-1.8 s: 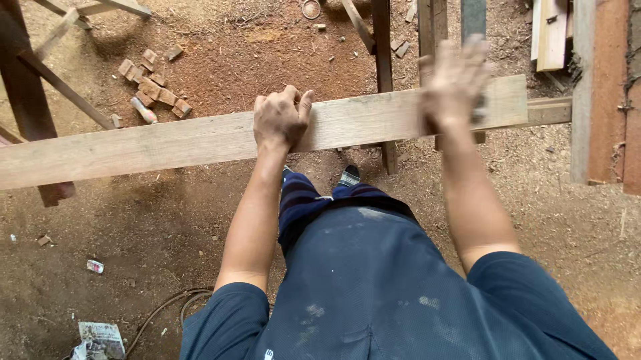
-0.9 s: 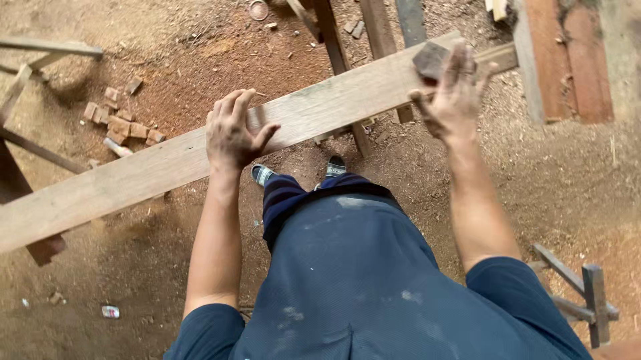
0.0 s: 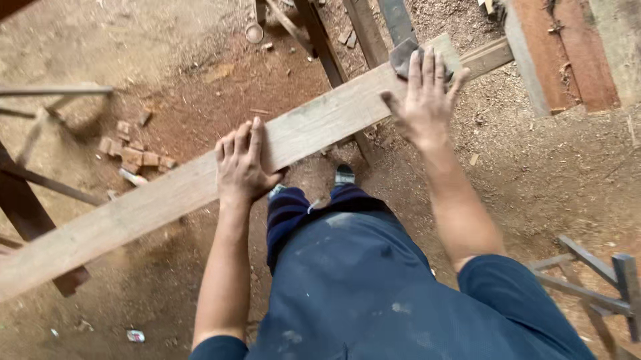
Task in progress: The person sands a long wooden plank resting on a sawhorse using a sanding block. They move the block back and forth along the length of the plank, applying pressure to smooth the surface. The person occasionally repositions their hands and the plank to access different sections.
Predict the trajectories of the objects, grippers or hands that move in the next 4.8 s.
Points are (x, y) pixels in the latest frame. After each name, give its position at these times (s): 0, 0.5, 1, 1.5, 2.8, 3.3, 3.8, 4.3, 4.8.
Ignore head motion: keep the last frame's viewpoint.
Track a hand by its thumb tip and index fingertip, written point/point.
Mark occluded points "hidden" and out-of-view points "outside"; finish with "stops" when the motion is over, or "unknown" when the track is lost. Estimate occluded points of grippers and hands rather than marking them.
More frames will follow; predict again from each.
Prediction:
long wooden plank: (230, 164) (230, 180) (254, 180) (258, 173) (270, 170) (263, 168) stops
dark folded sandpaper block: (413, 61) (370, 112) (332, 137) (348, 122) (293, 154) (250, 173) (290, 175) (277, 160) (231, 178)
left hand: (284, 177)/(254, 119) (303, 179)/(270, 126) (256, 219)/(219, 155) (253, 215)/(225, 155) (249, 217)/(208, 169) stops
right hand: (367, 101)/(402, 59) (335, 134)/(371, 106) (304, 179)/(322, 128) (314, 164)/(331, 122) (270, 192)/(278, 145) (238, 213)/(237, 172) (294, 173)/(287, 159) (270, 213)/(266, 163) (235, 216)/(234, 162)

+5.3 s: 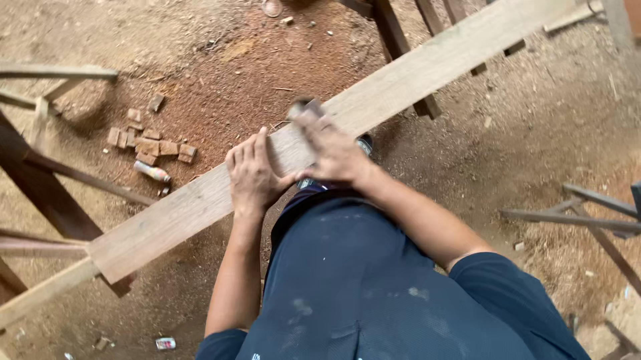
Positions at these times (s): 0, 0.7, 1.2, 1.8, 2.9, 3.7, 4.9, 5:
long wooden plank: (330, 122) (342, 118) (305, 147) (328, 134) (327, 138) (333, 139) (287, 168) (294, 168)
dark folded sandpaper block: (307, 114) (531, 11) (508, 24) (540, 1) (533, 39) (467, 32) (481, 15) (483, 20)
left hand: (307, 177)/(261, 130) (300, 170)/(258, 135) (333, 169)/(301, 109) (383, 140)/(365, 75) (383, 139)/(369, 77) (316, 181)/(298, 176) (336, 174)/(331, 156) (341, 163)/(337, 150)
right hand: (306, 171)/(308, 111) (420, 81)/(432, 35) (425, 82)/(455, 16) (506, 48)/outside (530, 57)/(535, 42) (468, 45)/(473, 41) (477, 27)/(487, 20) (483, 29)/(490, 22)

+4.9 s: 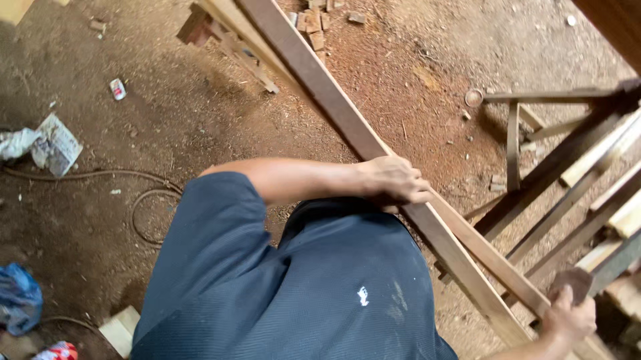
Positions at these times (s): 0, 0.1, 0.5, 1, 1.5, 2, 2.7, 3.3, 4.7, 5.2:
long wooden plank: (373, 152) (375, 159) (424, 190) (454, 217) (471, 230) (455, 227) (455, 224) (448, 221) (447, 199) (434, 185)
dark folded sandpaper block: (571, 286) (568, 289) (527, 292) (543, 270) (526, 270) (599, 352) (524, 283) (543, 314) (562, 340) (532, 297)
left hand: (402, 204)/(423, 195) (411, 205)/(426, 198) (424, 216)/(450, 195) (417, 209)/(445, 189) (433, 235)/(465, 200) (432, 239)/(464, 212) (433, 255)/(472, 220) (450, 257)/(485, 236) (477, 218)/(482, 192) (449, 200)/(440, 179)
right hand: (560, 286)/(567, 292) (560, 292)/(567, 295) (544, 307)/(537, 302) (548, 290)/(530, 284) (519, 275)/(536, 268) (555, 319)/(582, 321) (500, 308)/(552, 294) (493, 295)/(567, 334) (558, 359)/(562, 352) (533, 301)/(531, 308)

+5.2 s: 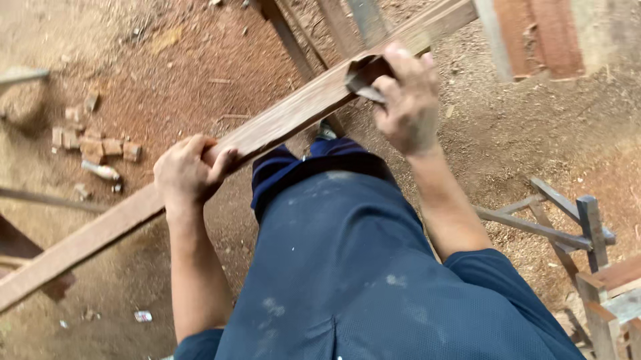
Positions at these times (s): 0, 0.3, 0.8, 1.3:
dark folded sandpaper block: (369, 77) (383, 57) (356, 36) (355, 35)
left hand: (235, 146)/(215, 147) (245, 153)/(216, 132) (275, 149)/(241, 102) (275, 151)/(244, 112)
right hand: (373, 77)/(381, 81) (391, 66)/(377, 57) (327, 115)/(343, 38) (327, 121)/(352, 44)

